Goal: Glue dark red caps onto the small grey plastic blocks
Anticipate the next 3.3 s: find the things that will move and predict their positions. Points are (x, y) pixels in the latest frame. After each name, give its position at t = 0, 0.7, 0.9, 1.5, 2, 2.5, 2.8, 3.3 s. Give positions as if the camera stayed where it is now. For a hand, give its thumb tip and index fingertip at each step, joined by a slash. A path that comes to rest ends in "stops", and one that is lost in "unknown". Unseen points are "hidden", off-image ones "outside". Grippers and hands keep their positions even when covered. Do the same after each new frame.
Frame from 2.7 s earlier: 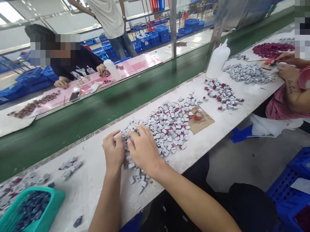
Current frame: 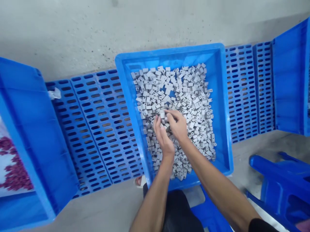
second handful of grey blocks: (166, 122) (213, 162) hidden hidden hidden hidden hidden hidden
left hand: (158, 124)/(160, 114) (204, 138)/(217, 129) unknown
right hand: (166, 114)/(161, 113) (225, 145)/(207, 130) unknown

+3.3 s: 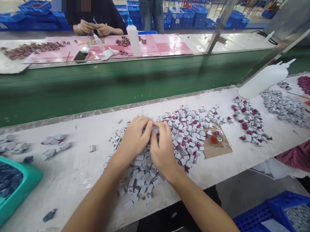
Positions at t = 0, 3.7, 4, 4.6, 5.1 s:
right hand: (154, 130)/(148, 125) (257, 145)/(247, 147) (255, 133)/(246, 136) (228, 98)/(229, 97) (236, 111)/(226, 117)

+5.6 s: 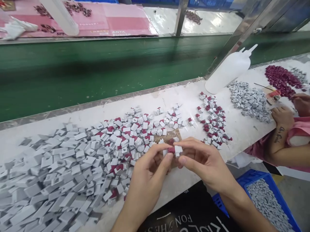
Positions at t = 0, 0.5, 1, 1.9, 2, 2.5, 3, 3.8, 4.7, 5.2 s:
small grey plastic block: (165, 153) (155, 154) (159, 154) (172, 142) (173, 142) (166, 137) (167, 145) (137, 83) (116, 73) (45, 111)
dark red cap with grey piece: (175, 151) (179, 151) (177, 151) (180, 142) (179, 143) (175, 136) (176, 146) (140, 83) (119, 71) (50, 108)
bunch of red and grey pieces: hidden (204, 63) (204, 63) (204, 63) (204, 63) (204, 63) (204, 63) (204, 63) (175, 68) (199, 100)
left hand: (171, 152)/(174, 150) (158, 156)/(158, 153) (162, 156)/(161, 152) (176, 143)/(178, 140) (177, 146)/(179, 142) (169, 143)/(173, 141) (178, 149)/(175, 147) (139, 94)/(136, 90) (121, 78)/(107, 69) (135, 160)/(135, 144)
right hand: (177, 159)/(174, 146) (182, 155)/(178, 149) (180, 155)/(176, 151) (182, 144)/(177, 139) (179, 146)/(175, 141) (172, 145)/(168, 140) (176, 149)/(172, 144) (178, 86)/(180, 76) (165, 72)/(167, 67) (189, 99)/(187, 98)

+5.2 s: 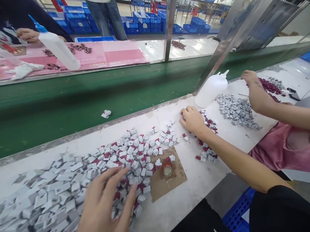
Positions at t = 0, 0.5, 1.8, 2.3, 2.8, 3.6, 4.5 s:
small grey plastic block: hidden hidden hidden (109, 221) (136, 203) (171, 180) (122, 114)
dark red cap with grey piece: hidden (183, 142) (175, 186) (171, 184) (174, 182) (179, 177) (125, 114)
dark red cap with grey piece: hidden hidden hidden hidden (188, 104) (188, 104) (170, 99)
left hand: (133, 188)/(133, 170) (156, 181)/(153, 163) (86, 201)/(92, 191) (119, 199)/(117, 195) unknown
right hand: (182, 116)/(180, 115) (181, 136)/(180, 137) (181, 178)/(177, 176) (178, 177)/(172, 176) (178, 176)/(172, 177) (180, 171)/(177, 167) (163, 95)/(165, 92)

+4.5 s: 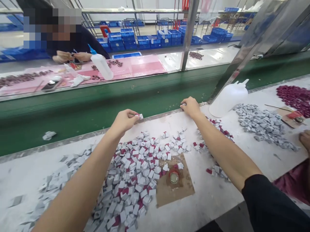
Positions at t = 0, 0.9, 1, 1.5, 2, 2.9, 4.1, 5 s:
small grey plastic block: (139, 117) (105, 133) stops
dark red cap with grey piece: (141, 117) (107, 131) stops
small grey plastic block: hidden hidden hidden (133, 183) (154, 186) (177, 178) (103, 141) (103, 141)
dark red cap with grey piece: (183, 105) (191, 172) (190, 172) (181, 183) (178, 182) (181, 179) (106, 139) (106, 139)
dark red cap with grey piece: hidden (193, 107) (193, 107) (193, 107) (193, 107) (193, 107) (172, 128) (183, 192)
left hand: (145, 118)/(138, 117) (101, 177)/(105, 170) (102, 178)/(106, 174) (136, 183)/(130, 186) (155, 188)/(158, 184) (184, 183)/(182, 178) (169, 132)/(169, 128) (146, 197)/(152, 188)
right hand: (177, 102)/(179, 99) (196, 177)/(194, 170) (196, 174)/(194, 169) (188, 184)/(183, 179) (184, 184)/(177, 181) (183, 180)/(180, 175) (169, 131)/(165, 125) (184, 194)/(181, 192)

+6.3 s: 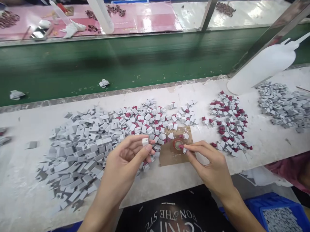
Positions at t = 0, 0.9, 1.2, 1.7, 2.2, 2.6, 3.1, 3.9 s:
small grey plastic block: (145, 142) (187, 140) (185, 143) (192, 143) (189, 131) (184, 109) (155, 76) (130, 78)
dark red cap with grey piece: (183, 148) (194, 142) (195, 144) (201, 144) (197, 133) (190, 110) (157, 76) (133, 77)
dark red cap with grey piece: hidden (235, 63) (235, 63) (235, 63) (235, 63) (235, 63) (197, 71) (184, 159)
left hand: (153, 143)/(150, 139) (196, 148)/(193, 142) (193, 148)/(192, 148) (201, 151)/(197, 150) (199, 141)/(195, 137) (189, 110)/(188, 112) (159, 73)/(155, 76) (185, 156)/(187, 161)
right hand: (188, 151)/(182, 149) (194, 145)/(191, 139) (194, 148)/(193, 143) (200, 149)/(199, 144) (196, 137)/(194, 131) (189, 113)/(187, 108) (195, 73)/(192, 68) (186, 161)/(178, 151)

